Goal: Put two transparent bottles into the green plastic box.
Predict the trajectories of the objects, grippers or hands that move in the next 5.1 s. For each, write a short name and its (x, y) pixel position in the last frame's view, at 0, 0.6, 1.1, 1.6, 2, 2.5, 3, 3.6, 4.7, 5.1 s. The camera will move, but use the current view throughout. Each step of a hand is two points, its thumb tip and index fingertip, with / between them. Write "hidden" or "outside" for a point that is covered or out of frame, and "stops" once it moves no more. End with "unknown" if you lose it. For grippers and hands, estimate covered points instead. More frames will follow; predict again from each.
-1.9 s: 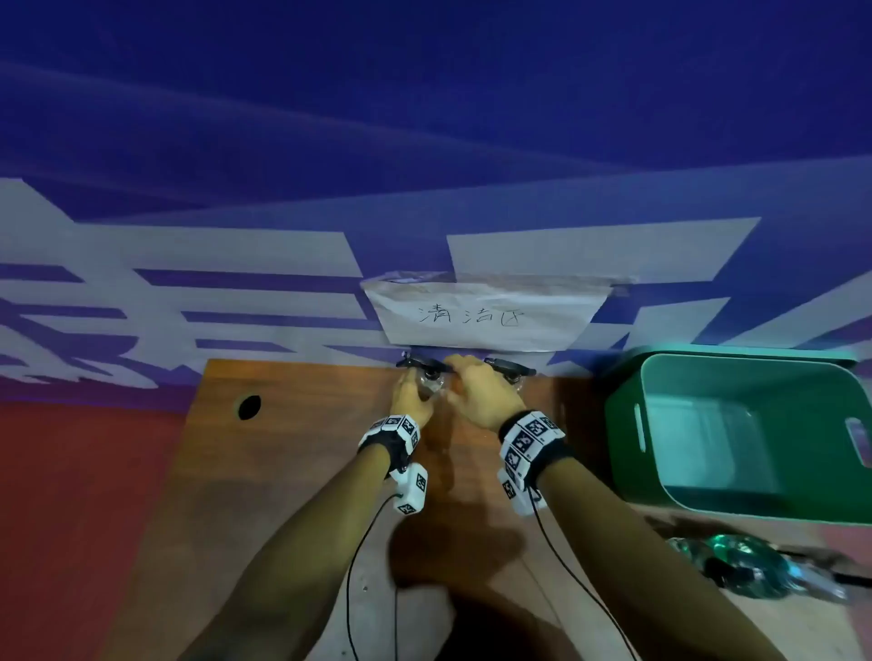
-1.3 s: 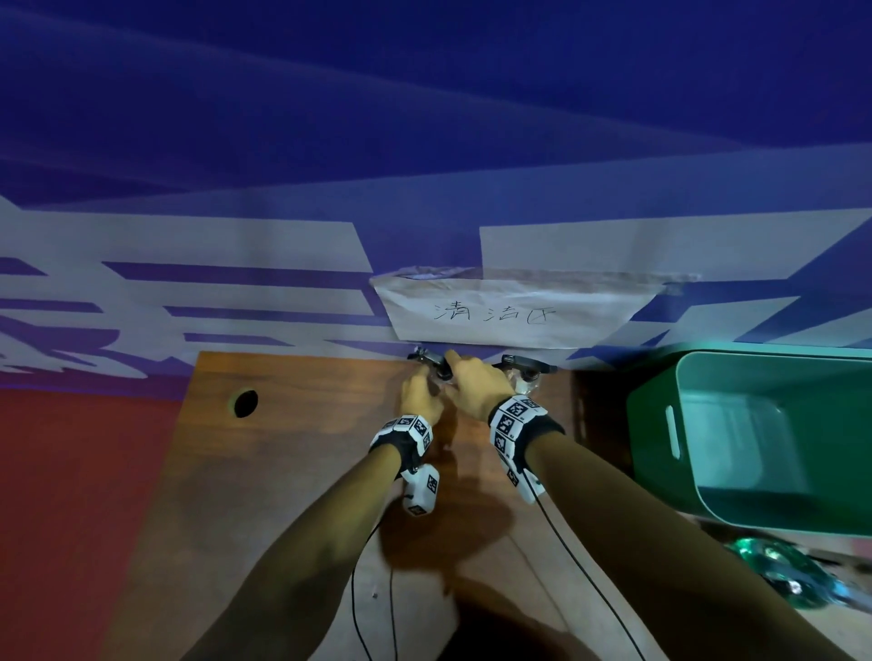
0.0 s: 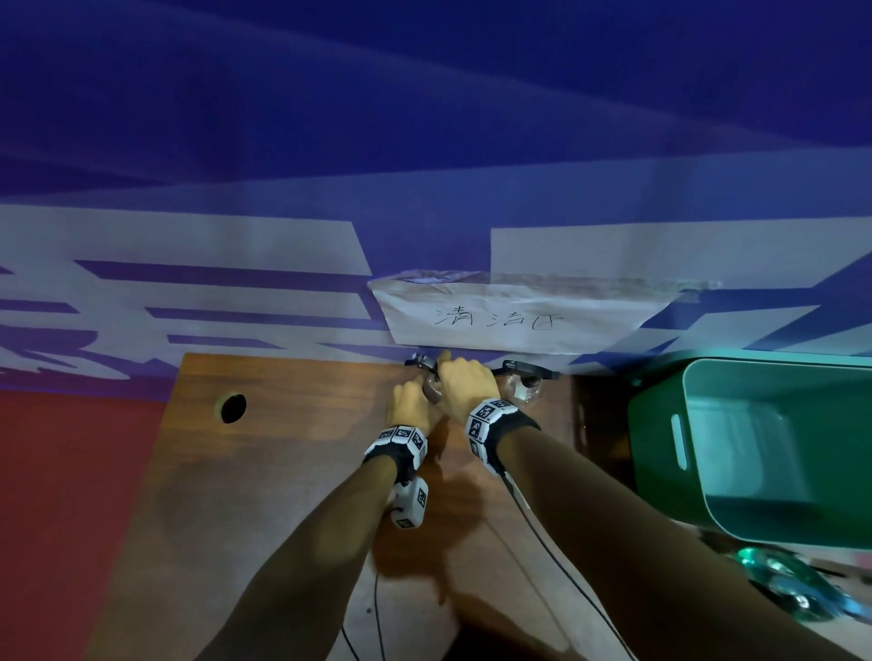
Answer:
left hand: (444, 399)/(437, 388) (446, 398)/(435, 394) (436, 403)/(436, 393) (467, 417)/(434, 375) (439, 434)/(411, 397) (512, 447)/(496, 421) (528, 418)/(513, 395) (510, 401)/(515, 401) (532, 411)/(514, 403) (518, 415)/(512, 402)
right hand: (447, 386)/(449, 360) (458, 386)/(453, 357) (445, 386)/(454, 365) (474, 421)/(475, 390) (542, 428)/(532, 397) (579, 438)/(581, 396) (541, 397)/(544, 361) (524, 391)/(530, 375) (526, 392)/(524, 365) (519, 393)/(530, 370)

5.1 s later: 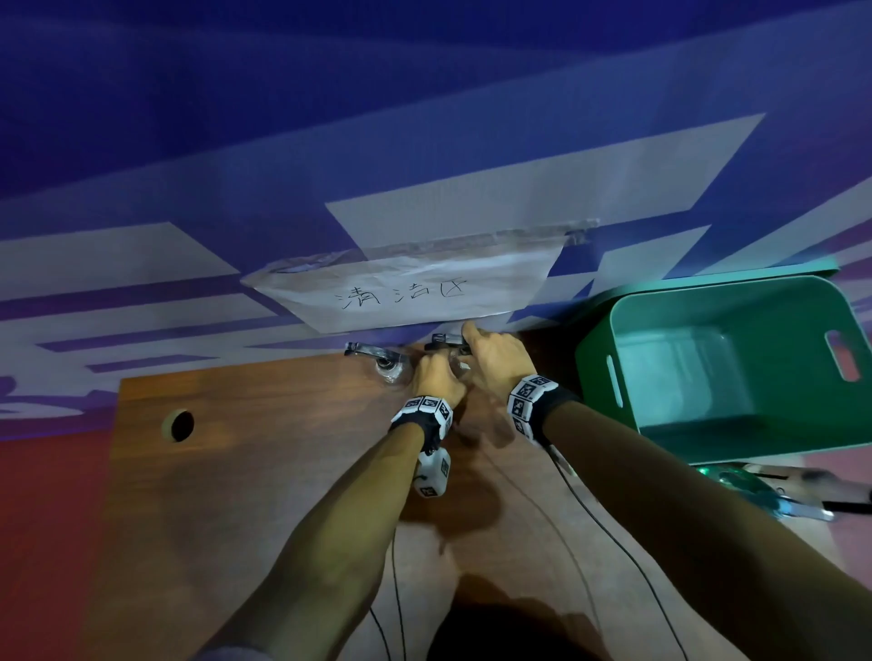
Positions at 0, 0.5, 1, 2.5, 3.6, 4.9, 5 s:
clear round spray bottle with black trigger: (388, 365) (388, 365) (388, 365) (428, 403) (776, 488) (670, 369) (662, 371)
clear round spray bottle with black trigger: (456, 356) (457, 356) (457, 352) (503, 392) outside (741, 363) (730, 363)
left hand: (464, 382)/(458, 370) (475, 373)/(457, 365) (465, 376)/(458, 365) (420, 421)/(406, 401) (810, 525)/(797, 487) (685, 365)/(674, 357) (675, 366)/(665, 357)
right hand: (460, 360)/(468, 335) (466, 356)/(469, 333) (462, 353)/(468, 333) (526, 403)/(524, 390) outside (770, 350)/(759, 343) (757, 351)/(748, 345)

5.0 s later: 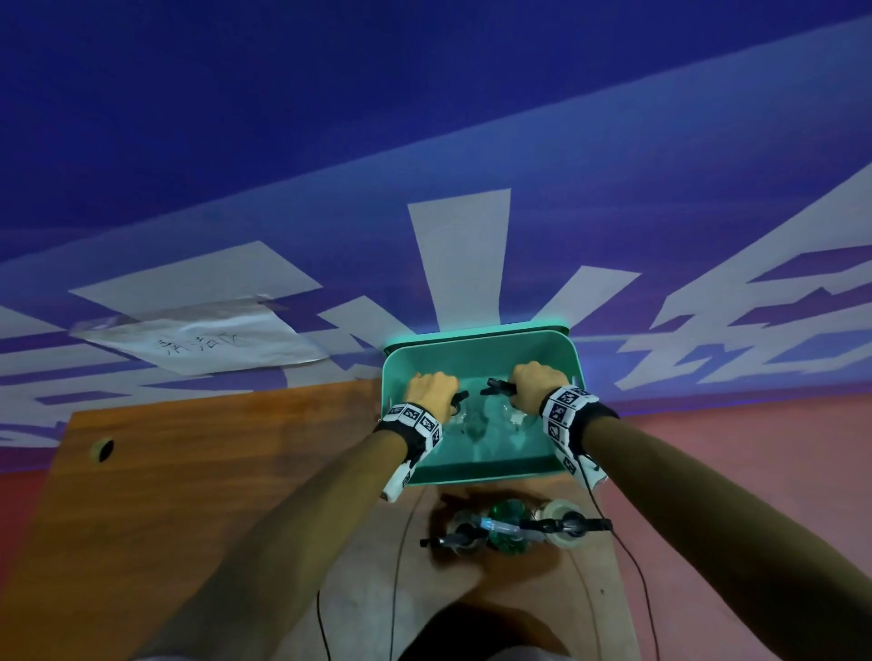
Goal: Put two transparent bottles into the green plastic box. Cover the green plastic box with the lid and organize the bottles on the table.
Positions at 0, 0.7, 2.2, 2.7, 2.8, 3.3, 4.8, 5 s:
green plastic lid: (476, 333) (476, 333) (467, 323) (497, 315) (508, 319) (531, 376) (491, 386) (492, 390)
left hand: (452, 406)/(446, 399) (457, 407)/(447, 385) (362, 347)/(381, 318) (362, 331)/(375, 321) (364, 341)/(377, 332) (397, 482)/(411, 465) (395, 458)/(387, 452) (396, 458)/(389, 446)
right hand: (518, 394)/(519, 390) (516, 399)/(522, 389) (578, 326)/(554, 305) (613, 307)/(631, 291) (639, 325)/(646, 301) (663, 449)/(666, 450) (585, 428)/(612, 426) (582, 433)/(609, 438)

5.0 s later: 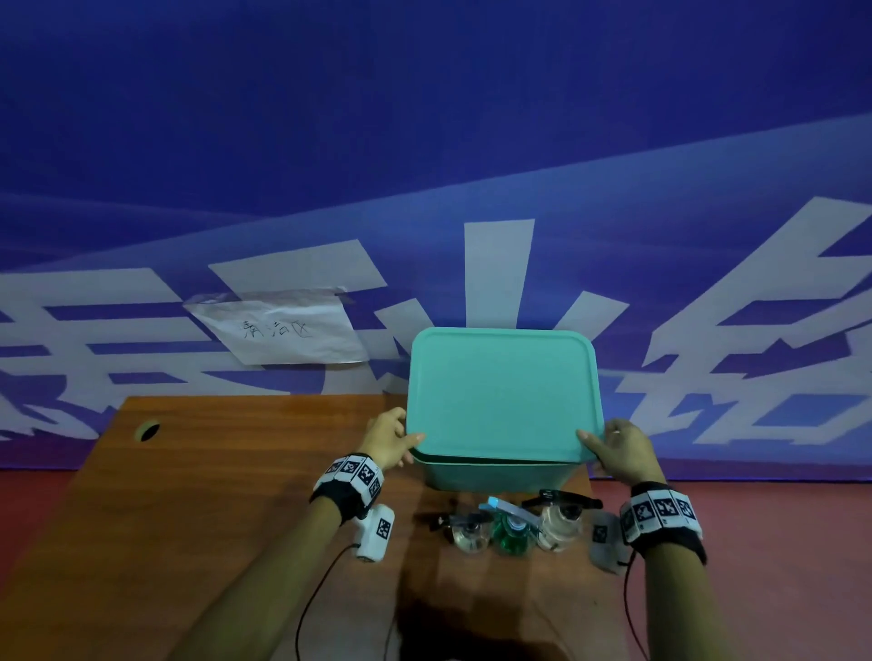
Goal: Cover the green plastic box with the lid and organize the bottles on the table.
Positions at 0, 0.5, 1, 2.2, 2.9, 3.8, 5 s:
left hand: (421, 436)/(416, 427) (422, 444)/(410, 438) (423, 445)/(412, 439) (419, 442)/(406, 445) (445, 456)/(421, 441) (431, 445)/(418, 436) (426, 450)/(410, 442)
right hand: (580, 433)/(603, 440) (575, 438)/(597, 433) (573, 446)/(595, 432) (576, 442)/(592, 435) (562, 451)/(586, 435) (570, 435)/(592, 424) (567, 438)/(587, 425)

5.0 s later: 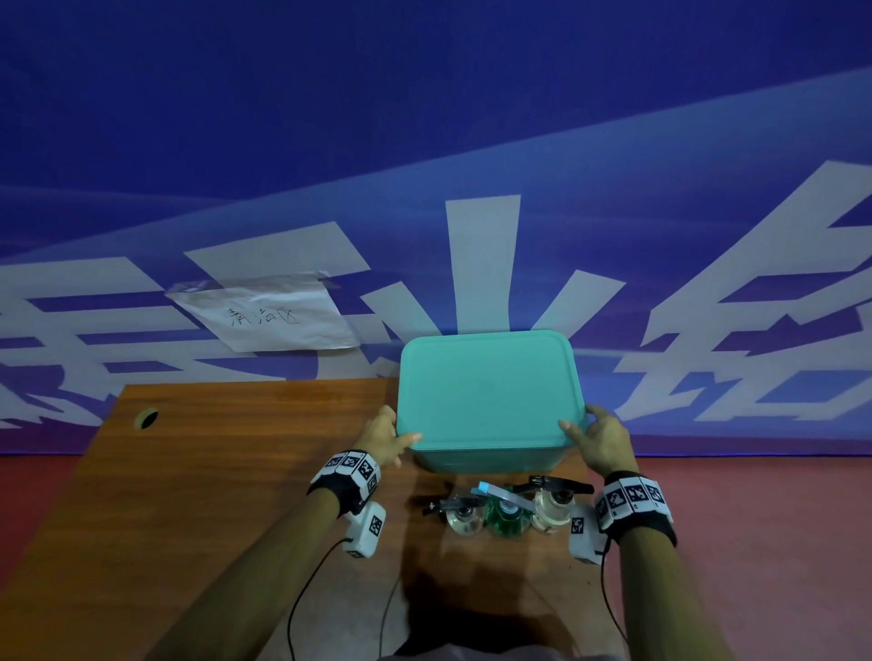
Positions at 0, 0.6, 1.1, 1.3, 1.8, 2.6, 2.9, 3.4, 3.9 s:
left hand: (417, 435)/(401, 428) (426, 406)/(411, 391) (429, 359)/(418, 347) (424, 355)/(418, 347) (423, 352)/(418, 351) (432, 376)/(406, 385) (425, 397)/(407, 401) (463, 467)/(445, 460) (445, 510)/(437, 506)
right hand: (561, 422)/(581, 408) (538, 438)/(542, 361) (542, 435)/(516, 347) (540, 436)/(516, 346) (522, 402)/(519, 340) (546, 357)/(567, 337) (540, 376)/(573, 343) (500, 459)/(512, 433) (491, 487)/(493, 473)

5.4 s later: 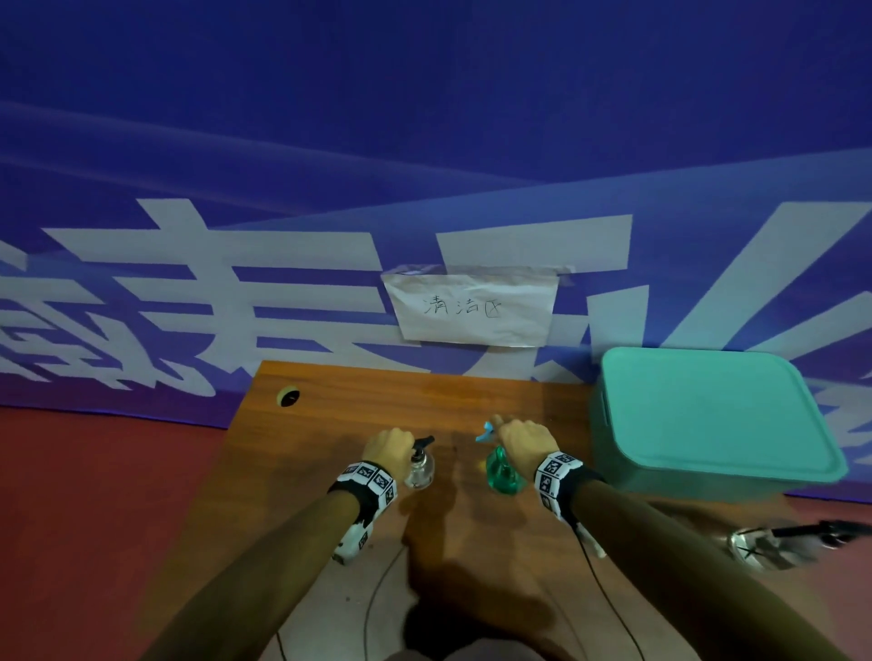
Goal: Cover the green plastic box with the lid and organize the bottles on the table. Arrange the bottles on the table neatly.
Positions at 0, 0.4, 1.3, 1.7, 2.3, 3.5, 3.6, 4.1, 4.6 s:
small clear spray bottle with black trigger: (420, 466) (426, 420) (434, 380) stops
green spray bottle with blue trigger: (503, 466) (481, 413) (470, 393) (465, 392) (456, 372) stops
tall clear spray bottle with black trigger: (774, 547) (774, 547) (774, 547) (774, 547) (774, 547) (758, 543) (731, 542) (537, 480) (511, 394)
left hand: (408, 453)/(402, 455) (401, 407)/(403, 410) (419, 359)/(424, 354) (419, 363)/(424, 344) (515, 382)/(521, 373) (801, 521)/(777, 519) (765, 516)/(741, 516) (551, 443)/(541, 443) (498, 370)/(488, 350)
right hand: (515, 446)/(497, 424) (485, 391)/(471, 373) (469, 360)/(458, 349) (463, 360)/(458, 349) (562, 376)/(565, 367) (828, 542)/(833, 537) (794, 535)/(802, 531) (566, 456)/(577, 448) (515, 363)/(518, 361)

